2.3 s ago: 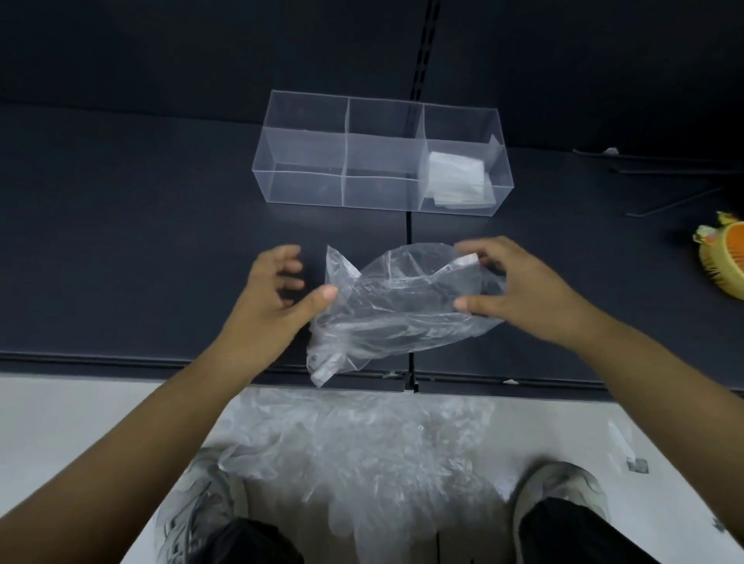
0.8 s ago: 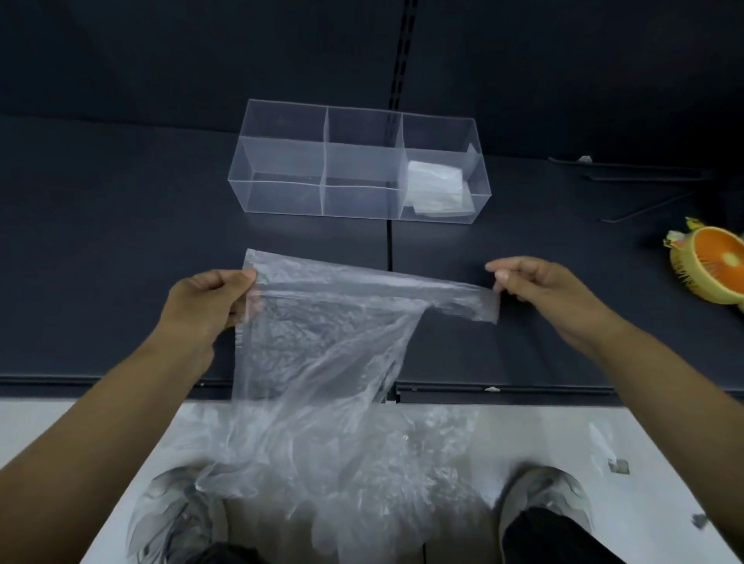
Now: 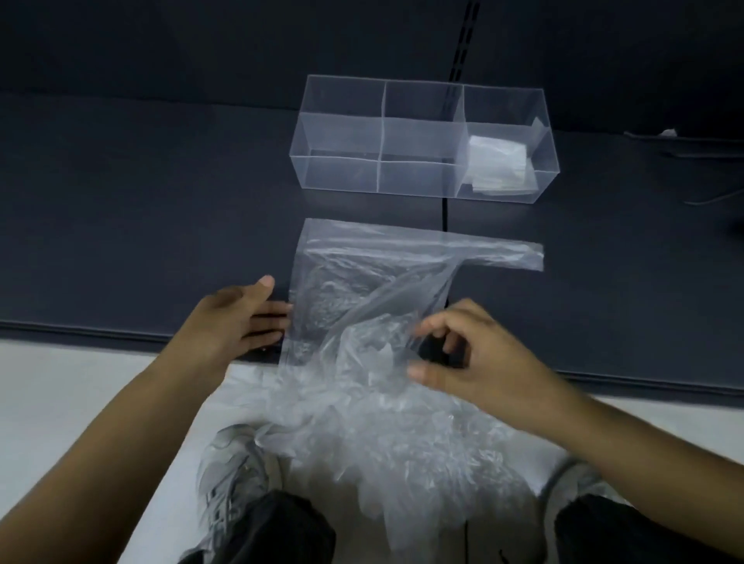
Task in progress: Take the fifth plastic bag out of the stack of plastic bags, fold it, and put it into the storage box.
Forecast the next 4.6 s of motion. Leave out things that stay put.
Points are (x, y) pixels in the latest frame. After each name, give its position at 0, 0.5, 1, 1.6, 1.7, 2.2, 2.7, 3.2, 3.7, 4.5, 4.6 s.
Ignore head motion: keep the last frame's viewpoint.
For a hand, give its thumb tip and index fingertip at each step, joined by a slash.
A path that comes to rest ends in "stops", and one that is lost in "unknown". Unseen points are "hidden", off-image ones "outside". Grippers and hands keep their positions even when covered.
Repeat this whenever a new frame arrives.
clear plastic bag: (366, 300) (356, 307) (373, 298) (393, 298) (405, 300) (407, 297) (407, 297) (385, 318) (390, 283) stops
left hand: (271, 275)/(276, 291) (293, 356)/(298, 379) (291, 354)/(299, 372) (314, 358)/(320, 381) (326, 363)/(326, 392) (355, 315)/(337, 264) (359, 403)/(352, 329) (308, 364)/(319, 373) (305, 255)/(297, 269) (374, 307)/(351, 252) (374, 310)/(351, 252)
right hand: (409, 371)/(408, 338) (386, 378)/(374, 350) (581, 341)/(575, 343) (565, 342)/(577, 336) (580, 352)/(588, 345) (372, 310)/(376, 262) (477, 360)/(493, 304) (540, 381)/(544, 390) (526, 240)/(528, 254) (484, 230)/(483, 209) (391, 259)/(381, 228)

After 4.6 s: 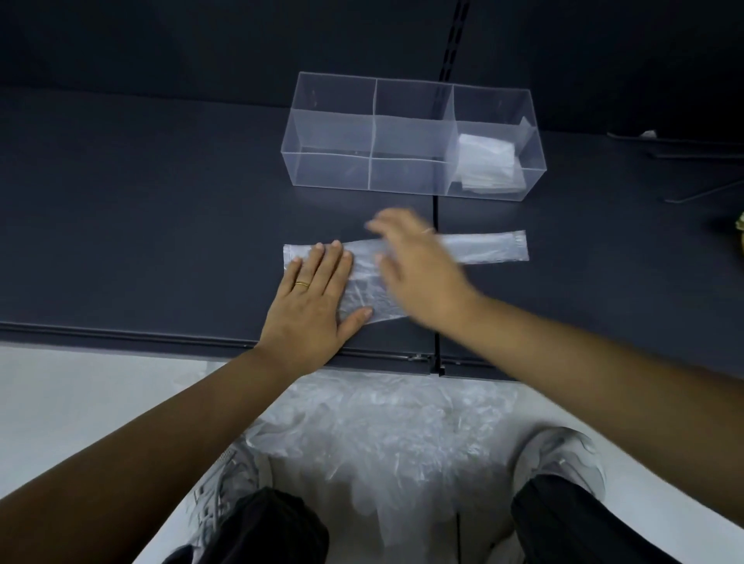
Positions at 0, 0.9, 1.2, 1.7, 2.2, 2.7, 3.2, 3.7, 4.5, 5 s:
clear plastic bag: (370, 277) (394, 278) (399, 273) (391, 277) (392, 269) (403, 272) (403, 272) (411, 274) (427, 297) (397, 301)
left hand: (367, 305)/(344, 248) (401, 343)/(384, 270) (378, 316)/(377, 282) (360, 312)/(369, 297) (261, 261)/(271, 257) (380, 330)/(358, 273) (381, 330)/(362, 274) (372, 325)/(361, 274) (472, 289)/(498, 291) (366, 249)/(377, 261)
right hand: (383, 254)/(373, 224) (452, 311)/(454, 307) (460, 295)/(461, 300) (434, 293)/(434, 295) (446, 260)/(449, 265) (430, 264)/(417, 234) (499, 282)/(510, 240) (532, 266)/(535, 270) (515, 256)/(459, 271) (438, 329)/(443, 316)

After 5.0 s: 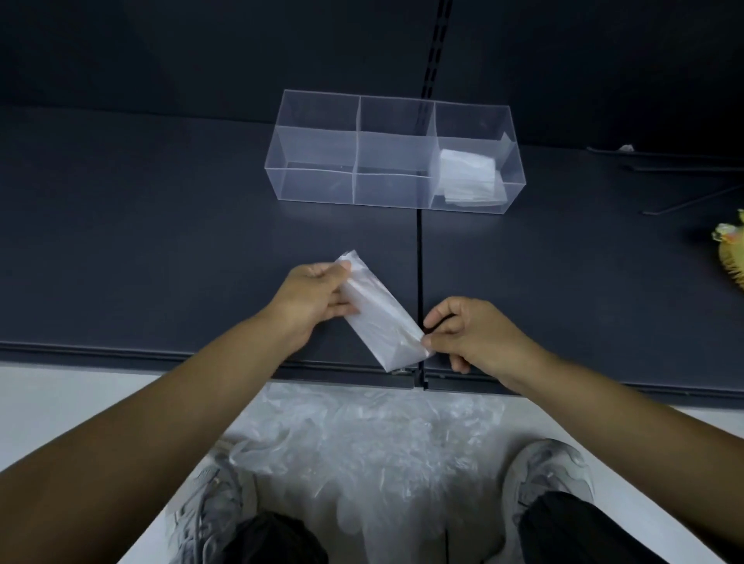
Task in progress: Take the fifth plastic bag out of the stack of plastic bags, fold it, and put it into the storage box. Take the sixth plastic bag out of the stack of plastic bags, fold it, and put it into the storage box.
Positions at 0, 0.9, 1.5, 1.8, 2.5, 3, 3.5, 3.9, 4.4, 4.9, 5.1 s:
clear plastic bag: (381, 314) (372, 320) (372, 323) (365, 308) (367, 303) (362, 301) (355, 302) (359, 314) (471, 172) stops
left hand: (349, 263)/(360, 275) (385, 386)/(399, 388) (377, 384)/(390, 344) (375, 335)/(391, 328) (357, 309)/(349, 279) (367, 327)/(340, 269) (369, 325)/(314, 271) (375, 327)/(336, 257) (350, 270)/(354, 271) (365, 330)/(352, 298) (356, 350)/(344, 304)
right hand: (422, 342)/(427, 329) (419, 341)/(426, 330) (417, 349)/(419, 338) (413, 354)/(382, 321) (376, 301)/(380, 307) (375, 310)/(390, 286) (367, 308)/(380, 311) (368, 316)/(369, 288) (488, 168)/(495, 174) (489, 162)/(517, 148) (461, 222)/(472, 209)

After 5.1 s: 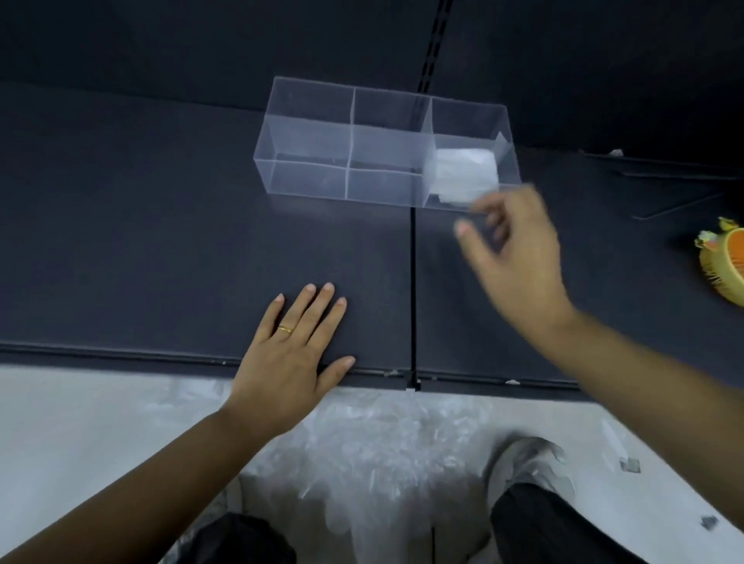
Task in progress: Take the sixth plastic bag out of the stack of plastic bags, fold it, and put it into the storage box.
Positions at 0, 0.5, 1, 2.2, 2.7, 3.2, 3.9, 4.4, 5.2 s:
clear plastic bag: hidden hidden (391, 364) (369, 304) (400, 385) (346, 346) (313, 337) (313, 329) (352, 301)
left hand: (348, 352)/(335, 304) (344, 357)/(331, 306) (372, 328)/(380, 336) (320, 289)/(309, 296) (354, 265)/(348, 250) (281, 259)/(283, 286) (238, 233)/(239, 248) (231, 236)/(236, 250) (248, 209)/(264, 233)
right hand: (459, 225)/(470, 212) (381, 471)/(397, 464) (409, 298)/(411, 323) (475, 223)/(459, 236) (429, 246)/(416, 263) (491, 249)/(484, 262) (466, 293)/(470, 311) (442, 326)/(451, 283) (516, 222)/(510, 224)

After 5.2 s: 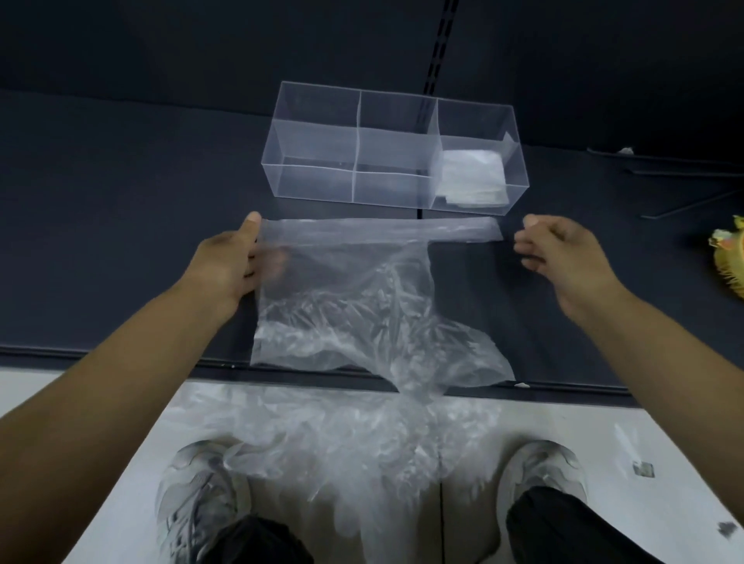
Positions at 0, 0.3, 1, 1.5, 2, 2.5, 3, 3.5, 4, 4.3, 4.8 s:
clear plastic bag: (360, 302) (360, 303) (377, 303) (357, 309) (351, 309) (351, 309) (351, 309) (335, 312) (321, 324) (342, 310) (335, 291)
left hand: (256, 212)/(272, 235) (256, 302)/(271, 326) (254, 341)/(262, 356) (274, 339)/(271, 361) (304, 308)/(286, 269) (324, 283)/(299, 231) (325, 301)/(299, 247) (277, 387)/(296, 366) (235, 387)/(252, 378) (223, 296)/(233, 296) (240, 253)/(237, 270)
right hand: (524, 221)/(518, 224) (493, 344)/(464, 346) (542, 344)/(541, 338) (556, 348)/(549, 343) (310, 312)/(311, 261) (363, 280)/(384, 230) (483, 259)/(512, 224) (394, 388)/(392, 361) (516, 368)/(514, 377) (508, 279)/(508, 281) (467, 239)/(472, 246)

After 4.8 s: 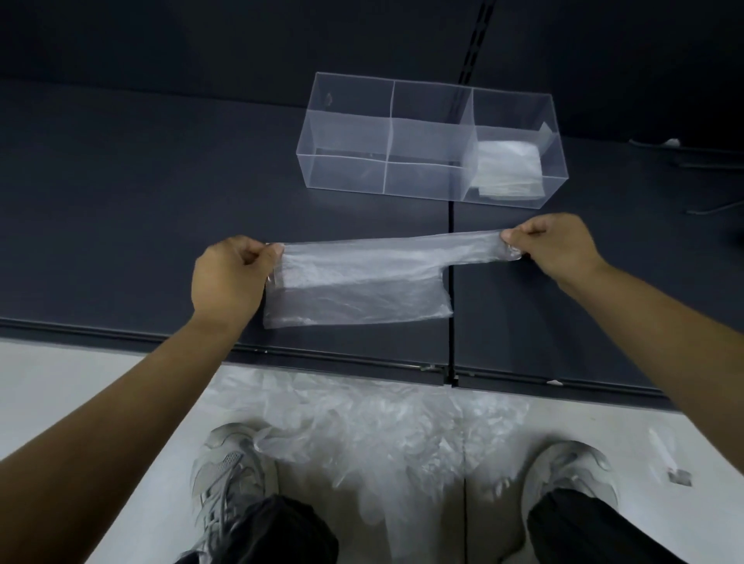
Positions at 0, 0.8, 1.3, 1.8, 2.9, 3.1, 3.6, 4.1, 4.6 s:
clear plastic bag: (372, 279) (361, 279) (361, 279) (377, 279) (364, 282) (374, 286) (375, 280) (391, 279) (380, 278)
left hand: (275, 242)/(271, 259) (343, 314)/(313, 260) (345, 315)/(312, 254) (376, 328)/(362, 277) (309, 338)/(319, 312) (306, 338)/(319, 316) (278, 283)/(290, 297) (369, 330)/(352, 279) (363, 346)/(338, 294)
right hand: (500, 232)/(504, 239) (348, 282)/(338, 243) (464, 264)/(473, 220) (438, 299)/(440, 305) (391, 324)/(376, 305) (437, 303)/(425, 303) (448, 257)/(444, 266) (441, 257)/(439, 265) (381, 295)/(367, 253)

